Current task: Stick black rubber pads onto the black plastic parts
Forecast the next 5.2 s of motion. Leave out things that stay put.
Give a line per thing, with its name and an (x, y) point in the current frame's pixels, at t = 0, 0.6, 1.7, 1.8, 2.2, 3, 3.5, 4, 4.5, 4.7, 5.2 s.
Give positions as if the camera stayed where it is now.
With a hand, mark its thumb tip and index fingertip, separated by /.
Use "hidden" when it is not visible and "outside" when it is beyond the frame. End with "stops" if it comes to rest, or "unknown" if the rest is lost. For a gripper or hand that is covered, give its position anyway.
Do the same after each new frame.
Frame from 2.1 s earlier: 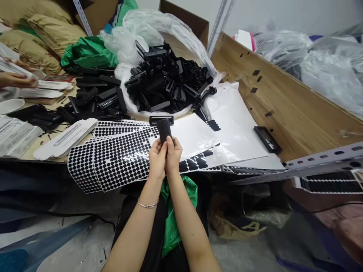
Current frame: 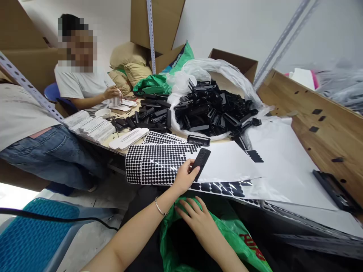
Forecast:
black plastic part: (199, 164) (197, 163) (194, 162) (195, 165) (198, 166) (203, 172) (205, 174) (207, 181) (216, 192) (215, 190) (215, 185)
green woven sack: (204, 238) (206, 249) (211, 240) (195, 216) stops
oblong black rubber pad: hidden hidden hidden hidden hidden hidden (249, 187) (233, 178) (227, 181) (232, 186) (230, 187)
left hand: (198, 166)/(199, 166) (197, 166)/(196, 166) (196, 164)/(194, 162) (197, 164)/(193, 161) (199, 164)/(194, 161) (209, 170)/(204, 168) (210, 173)/(205, 170) (207, 186)/(214, 171) (217, 199)/(227, 181) (218, 199)/(227, 183) (210, 192)/(213, 172)
right hand: (186, 214)/(176, 208) (183, 212)/(177, 206) (210, 207)/(206, 203) (237, 196)/(234, 194) (251, 194)/(252, 189) (252, 191)/(251, 184) (250, 187)/(253, 194) (237, 180)/(236, 183) (226, 176)/(227, 179) (227, 178)/(232, 175) (223, 179)/(221, 181)

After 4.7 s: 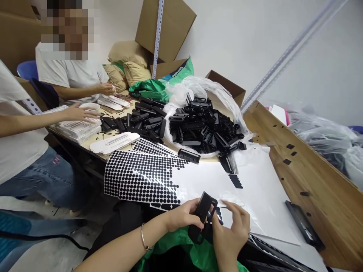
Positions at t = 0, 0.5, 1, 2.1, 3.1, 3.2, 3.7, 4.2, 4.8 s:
black plastic part: (202, 217) (202, 209) (181, 188) stops
oblong black rubber pad: (218, 212) (216, 213) (192, 205) (186, 200) (185, 200) (185, 200) (184, 200) (184, 201) hidden
left hand: (204, 229)/(215, 209) (196, 217)/(201, 193) (185, 186)/(185, 183) (185, 192)/(182, 189) (184, 192)/(182, 188) (184, 192)/(182, 188) (185, 193)/(181, 189) stops
right hand: (215, 204)/(219, 200) (210, 203)/(208, 204) (196, 204)/(192, 207) (188, 201)/(186, 205) (188, 200)/(186, 204) (188, 200)/(186, 204) (186, 201)/(184, 205) (185, 202)/(185, 207) (187, 200)/(187, 207)

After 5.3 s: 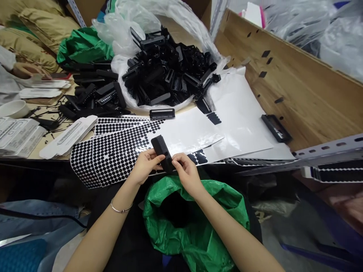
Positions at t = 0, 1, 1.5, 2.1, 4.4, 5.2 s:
black plastic part: (163, 153) (162, 152) (162, 152) (163, 153) (192, 201) (175, 221)
left hand: (166, 154)/(166, 151) (167, 153)/(166, 149) (167, 154)/(166, 150) (168, 154)/(167, 151) (167, 259)/(192, 218) (169, 203)/(173, 210)
right hand: (173, 159)/(173, 164) (171, 158)/(171, 163) (170, 158)/(171, 163) (173, 158)/(176, 165) (175, 149)/(169, 148) (169, 128)/(167, 117)

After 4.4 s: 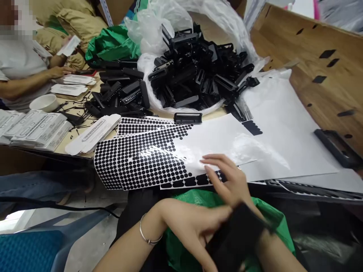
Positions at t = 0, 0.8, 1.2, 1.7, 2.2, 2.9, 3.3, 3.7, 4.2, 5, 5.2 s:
black plastic part: (237, 238) (201, 249) hidden hidden hidden hidden hidden hidden hidden hidden hidden
black plastic part: (188, 119) (187, 123) (195, 129) (172, 150) (163, 149) (160, 144) (161, 142) (166, 144) (168, 148) (170, 145) (159, 138)
left hand: outside/(239, 263) (194, 223)/(198, 233) (212, 244)/(226, 224) (179, 155)/(172, 146) (166, 144)/(163, 143) (166, 139)/(162, 142) (167, 143)/(162, 147) (172, 149)/(167, 152) (173, 152)/(168, 154) (174, 146)/(167, 151) (163, 133)/(163, 140)
right hand: (211, 165)/(202, 162) (195, 136)/(194, 122) (197, 133)/(193, 131) (177, 148)/(174, 149) (185, 156)/(184, 158) (196, 148)/(193, 151) (197, 149)/(192, 151) (199, 149)/(194, 150) (198, 149)/(194, 149) (198, 150)/(193, 150) (199, 151)/(196, 152)

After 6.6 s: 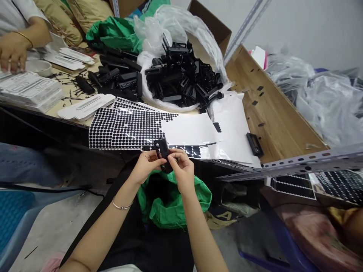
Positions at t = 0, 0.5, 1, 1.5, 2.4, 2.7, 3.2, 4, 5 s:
black plastic part: (163, 154) (165, 159) (174, 165) (173, 117) (177, 129) stops
oblong black rubber pad: hidden hidden hidden hidden (190, 129) (191, 128) (185, 126) stops
left hand: (169, 159)/(166, 156) (170, 165)/(166, 162) (177, 170)/(174, 168) (180, 118)/(175, 118) (179, 131)/(184, 124) (180, 131)/(185, 127) (179, 131)/(186, 128) (178, 131)/(184, 129) (178, 132)/(183, 130)
right hand: (169, 155)/(168, 157) (169, 161)/(172, 161) (175, 164)/(169, 161) (205, 150)/(205, 148) (195, 128)/(195, 131) (192, 126)/(195, 126) (185, 125)/(187, 125) stops

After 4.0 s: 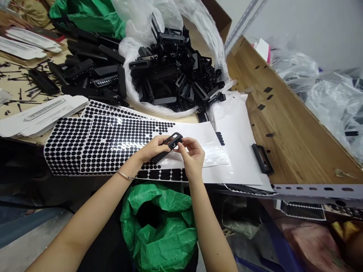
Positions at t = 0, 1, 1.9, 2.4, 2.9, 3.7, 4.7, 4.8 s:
black plastic part: (168, 147) (168, 148) (179, 163) (187, 238) hidden hidden hidden hidden
green woven sack: (159, 227) (159, 227) (159, 227) (159, 227) (157, 229) outside (161, 239) (161, 239)
left hand: (170, 149)/(179, 144) (170, 150)/(177, 145) (177, 173)/(183, 163) (132, 217)/(116, 188) (123, 207)/(124, 186) outside/(54, 271) (125, 241)/(138, 231) (115, 221)/(124, 222)
right hand: (178, 142)/(181, 141) (179, 142)/(181, 139) (186, 165)/(183, 158) (207, 244)/(200, 231) outside/(155, 241) outside outside/(196, 232) (209, 261)/(188, 219)

